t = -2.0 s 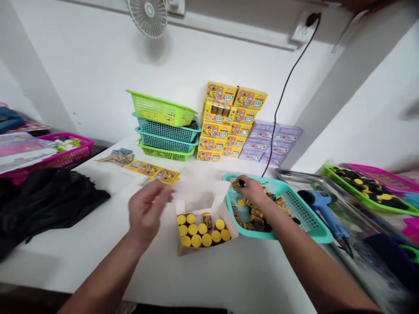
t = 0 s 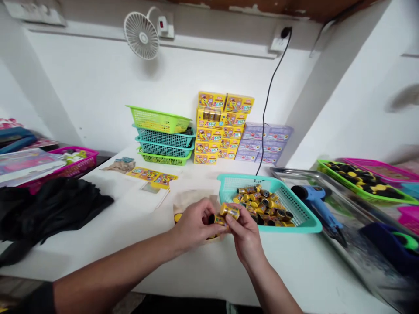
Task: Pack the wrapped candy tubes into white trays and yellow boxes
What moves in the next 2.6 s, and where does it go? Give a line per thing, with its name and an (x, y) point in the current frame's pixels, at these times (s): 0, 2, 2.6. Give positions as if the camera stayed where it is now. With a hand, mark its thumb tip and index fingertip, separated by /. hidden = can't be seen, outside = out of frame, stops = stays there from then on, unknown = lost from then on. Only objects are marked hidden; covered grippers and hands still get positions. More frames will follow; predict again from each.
left hand: (226, 228)/(213, 218) (190, 161)/(188, 166) (188, 159)/(194, 175)
right hand: (229, 216)/(228, 207) (210, 216)/(207, 213) (211, 214)/(206, 213)

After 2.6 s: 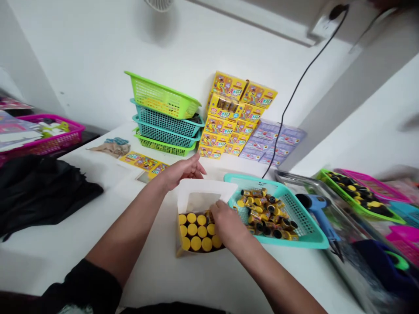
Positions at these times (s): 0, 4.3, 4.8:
right hand: (217, 218)/(211, 215) (223, 215)/(219, 218) (255, 223)/(252, 208)

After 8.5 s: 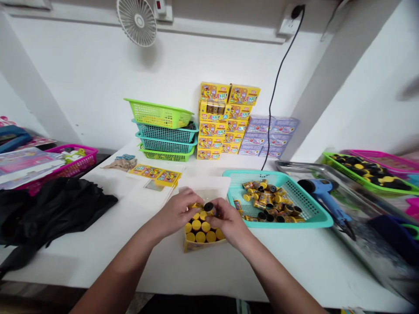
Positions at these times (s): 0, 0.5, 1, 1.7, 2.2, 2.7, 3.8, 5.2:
yellow-capped candy tube: (210, 209) (214, 214) (203, 211) (198, 208) (198, 208) hidden hidden hidden
yellow-capped candy tube: (194, 208) (191, 208) (194, 215) (184, 210) (190, 209) hidden hidden hidden
yellow-capped candy tube: hidden hidden hidden hidden hidden (238, 199) (203, 219) hidden
yellow-capped candy tube: hidden hidden hidden hidden hidden (200, 214) (194, 220) hidden
left hand: (199, 208)/(203, 208) (194, 210)/(198, 212) (188, 213)/(191, 216) (190, 213)/(185, 201) (197, 209)/(191, 202) (216, 211)/(213, 203) (192, 223)/(193, 219) (281, 220)/(275, 217)
right hand: (208, 219)/(210, 210) (210, 218)/(211, 212) (201, 219)/(202, 209) (198, 215)/(200, 200) (239, 211)/(234, 201) (235, 206)/(243, 189) (203, 228)/(201, 215) (294, 208)/(298, 207)

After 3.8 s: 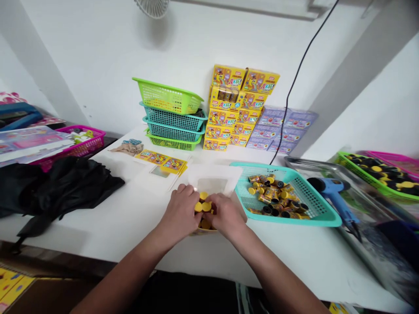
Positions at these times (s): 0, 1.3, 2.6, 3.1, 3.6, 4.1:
yellow-capped candy tube: hidden (298, 210) (213, 220) (208, 215) (218, 214) (219, 213)
yellow-capped candy tube: hidden hidden (204, 222) (197, 216) hidden hidden
left hand: (197, 210)/(198, 206) (286, 215)/(279, 211) (198, 220)/(194, 226) (199, 221)/(196, 215) (201, 220)/(199, 213) (199, 223)/(196, 217)
right hand: (207, 216)/(205, 203) (303, 205)/(306, 204) (206, 224)/(206, 218) (209, 222)/(210, 215) (221, 220)/(222, 216) (219, 218)/(221, 215)

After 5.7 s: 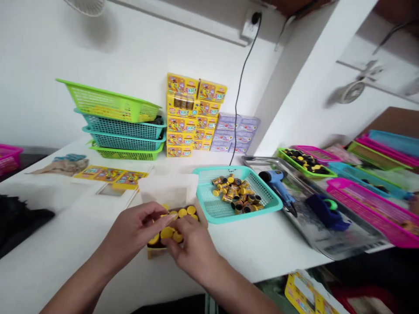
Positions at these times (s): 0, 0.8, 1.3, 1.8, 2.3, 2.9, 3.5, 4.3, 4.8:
yellow-capped candy tube: hidden hidden hidden (231, 213) (185, 211) (189, 220) hidden hidden hidden
yellow-capped candy tube: hidden hidden hidden (216, 193) (162, 199) (178, 216) (172, 207) hidden hidden
yellow-capped candy tube: hidden hidden hidden hidden hidden hidden hidden (219, 186) (178, 206)
left hand: (171, 216)/(167, 219) (237, 213)/(235, 210) (233, 210)/(236, 203) (222, 197)/(211, 187) (163, 196)/(157, 196) (175, 219)/(175, 213) (168, 204)/(169, 205) (204, 227)/(200, 219) (183, 207)/(179, 201)
right hand: (170, 235)/(173, 224) (240, 212)/(236, 207) (238, 210)/(238, 209) (229, 209)/(235, 207) (177, 211)/(177, 205) (189, 224)/(188, 218) (179, 227)/(174, 213) (215, 194)/(214, 186) (184, 216)/(177, 201)

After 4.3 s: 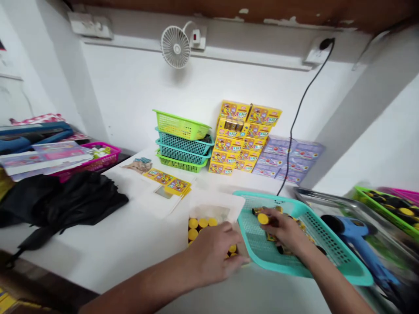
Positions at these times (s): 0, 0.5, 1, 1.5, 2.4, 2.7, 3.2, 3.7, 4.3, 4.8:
yellow-capped candy tube: (266, 219) (223, 228) (233, 249) (221, 229) hidden hidden hidden hidden hidden hidden
yellow-capped candy tube: hidden hidden hidden hidden hidden (283, 231) (246, 227) (225, 233) (216, 228) hidden
left hand: (250, 265)/(245, 253) (229, 232)/(225, 224) (217, 252)/(216, 251) (215, 241)/(213, 242) (231, 245)/(226, 246) (239, 245)/(233, 245) (248, 227)/(240, 223) (230, 241)/(231, 233) (225, 225)/(223, 229) (212, 223)/(206, 228)
right hand: (261, 227)/(259, 218) (227, 242)/(221, 222) (230, 256)/(233, 246) (227, 237)/(219, 231) (282, 259)/(276, 242) (274, 238)/(275, 227) (235, 232)/(242, 223) (265, 230)/(268, 227) (238, 255)/(243, 244) (268, 225)/(268, 225)

